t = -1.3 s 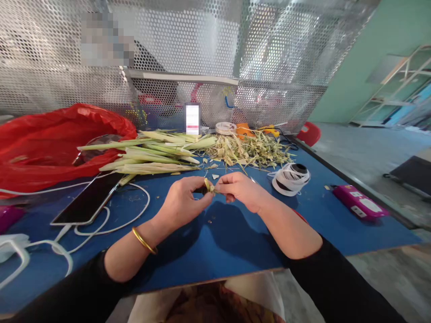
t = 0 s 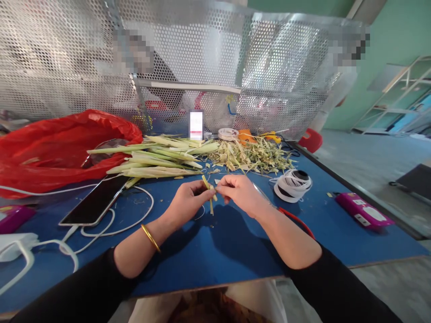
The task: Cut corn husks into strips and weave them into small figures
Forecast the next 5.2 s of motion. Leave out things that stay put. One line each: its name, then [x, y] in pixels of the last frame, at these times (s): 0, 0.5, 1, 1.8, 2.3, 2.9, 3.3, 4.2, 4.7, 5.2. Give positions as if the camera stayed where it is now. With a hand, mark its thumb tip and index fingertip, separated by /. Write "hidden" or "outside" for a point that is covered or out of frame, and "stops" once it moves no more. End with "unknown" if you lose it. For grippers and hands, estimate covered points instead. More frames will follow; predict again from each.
woven corn husk figure: [211, 191] [209, 190] [210, 193] [205, 186] [175, 174] [190, 187] [200, 196] [202, 189] [200, 189] [196, 184]
short piece of white string: [201, 214] [201, 214] [201, 214] [201, 214] [201, 214] [200, 187] [207, 182] [205, 180] [203, 185] [204, 180]
left hand: [217, 191]/[216, 195] [214, 186]/[215, 193] [215, 191]/[215, 198] [211, 191]/[209, 197] [183, 168]/[181, 172] [195, 178]/[197, 178] [206, 191]/[207, 193] [204, 184]/[207, 187] [204, 186]/[205, 189] [198, 181]/[198, 186]
right hand: [216, 188]/[220, 194] [216, 184]/[215, 190] [215, 187]/[222, 196] [211, 184]/[214, 191] [199, 199]/[199, 200] [203, 185]/[209, 188] [215, 183]/[209, 178] [206, 179]/[207, 183] [205, 182]/[207, 183] [212, 175]/[211, 185]

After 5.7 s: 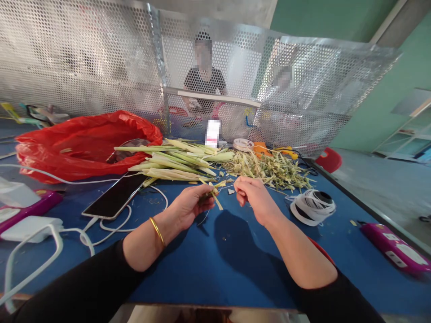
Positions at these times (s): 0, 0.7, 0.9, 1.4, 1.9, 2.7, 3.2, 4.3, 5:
woven corn husk figure: [213, 192] [221, 203] [222, 203] [224, 193] [218, 187] [226, 199] [228, 205] [221, 196] [216, 185]
short piece of white string: [222, 188] [224, 194] [226, 190] [227, 193] [219, 189] [227, 196] [230, 196] [223, 197] [220, 190]
left hand: [215, 188]/[213, 190] [227, 205]/[227, 207] [230, 203]/[228, 205] [228, 194]/[227, 195] [218, 188]/[219, 191] [231, 206]/[230, 205] [232, 207]/[230, 204] [221, 201]/[220, 205] [219, 188]/[219, 187]
right hand: [237, 186]/[240, 194] [234, 179]/[233, 189] [239, 176]/[238, 185] [228, 189]/[229, 194] [222, 191]/[225, 199] [226, 187]/[227, 194] [229, 182]/[232, 189] [226, 189]/[225, 199] [226, 194]/[227, 202]

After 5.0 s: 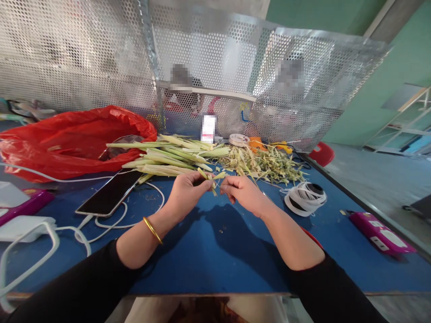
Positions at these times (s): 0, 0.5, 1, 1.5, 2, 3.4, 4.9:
woven corn husk figure: [212, 179] [222, 198] [211, 178] [221, 194] [214, 185] [220, 217] [219, 222]
short piece of white string: [215, 184] [223, 194] [212, 185] [222, 192] [216, 186] [222, 214] [222, 216]
left hand: [215, 182]/[215, 181] [227, 203]/[221, 198] [210, 182]/[209, 184] [227, 201]/[225, 192] [211, 189]/[218, 188] [213, 214]/[209, 221] [222, 212]/[225, 213]
right hand: [222, 188]/[223, 196] [223, 185]/[227, 193] [219, 193]/[215, 199] [224, 186]/[224, 192] [217, 193]/[220, 202] [232, 208]/[230, 213] [227, 214]/[227, 220]

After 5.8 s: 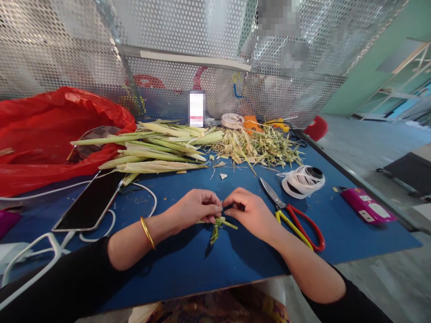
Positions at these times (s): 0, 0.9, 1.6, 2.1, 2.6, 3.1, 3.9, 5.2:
woven corn husk figure: [218, 223] [218, 221] [214, 216] [218, 216] [218, 213] [217, 206] [220, 216] [223, 220]
short piece of white string: [222, 212] [217, 196] [220, 201] [223, 206] [223, 204] [223, 201] [223, 195] [226, 202]
left hand: [225, 210]/[220, 212] [224, 212]/[219, 208] [215, 202]/[219, 208] [218, 202]/[222, 205] [216, 198]/[215, 202] [209, 196]/[208, 201] [222, 197]/[218, 203] [227, 208]/[229, 215]
right hand: [228, 210]/[224, 209] [228, 206]/[219, 204] [228, 209]/[218, 202] [228, 208]/[222, 205] [232, 207]/[231, 210] [235, 204]/[235, 208] [227, 202]/[229, 207] [229, 196]/[224, 193]

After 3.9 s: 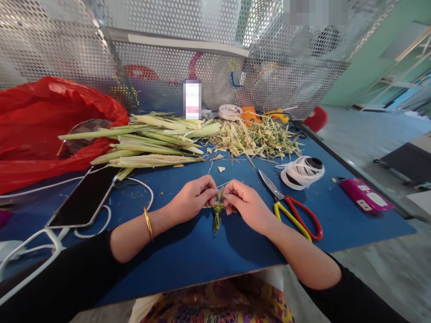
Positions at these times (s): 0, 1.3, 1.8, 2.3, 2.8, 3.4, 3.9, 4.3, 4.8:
short piece of white string: [220, 188] [223, 195] [222, 193] [221, 197] [222, 201] [219, 200] [221, 192] [220, 199] [221, 195]
left hand: [219, 190]/[215, 196] [224, 201]/[227, 208] [226, 193]/[222, 202] [223, 196]/[219, 196] [218, 198]/[219, 201] [214, 193]/[215, 195] stops
right hand: [225, 195]/[227, 200] [226, 189]/[221, 186] [222, 200]/[223, 200] [225, 203]/[228, 208] [224, 196]/[219, 195] [220, 206]/[216, 206] [224, 196]/[218, 185] [226, 195]/[219, 196] [226, 196]/[217, 191]

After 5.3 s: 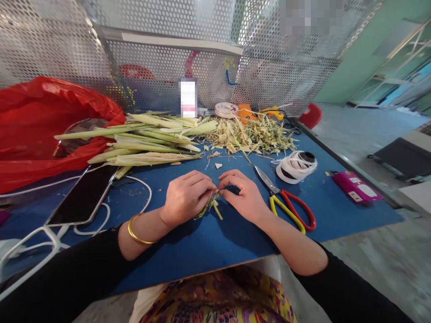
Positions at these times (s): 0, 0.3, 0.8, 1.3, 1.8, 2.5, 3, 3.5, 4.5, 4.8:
woven corn husk figure: [212, 203] [217, 195] [218, 196] [208, 190] [207, 193] [211, 194] [205, 190] [203, 180] [201, 172] [202, 173]
short piece of white string: [217, 193] [218, 190] [217, 190] [219, 195] [219, 195] [218, 188] [212, 176] [205, 161] hidden hidden
left hand: [213, 188]/[216, 191] [212, 187]/[214, 190] [211, 185]/[214, 188] [205, 181]/[205, 186] [213, 177]/[206, 183] [216, 181]/[211, 186] [220, 184]/[219, 184] [210, 170]/[210, 175] [211, 178]/[209, 182] [212, 180]/[210, 183]
right hand: [223, 191]/[220, 193] [227, 187]/[227, 190] [224, 188]/[224, 193] [225, 191]/[227, 200] [225, 187]/[225, 194] [224, 188]/[222, 185] [214, 185]/[219, 196] [212, 162]/[214, 173] [205, 171]/[206, 171] [204, 174]/[205, 175]

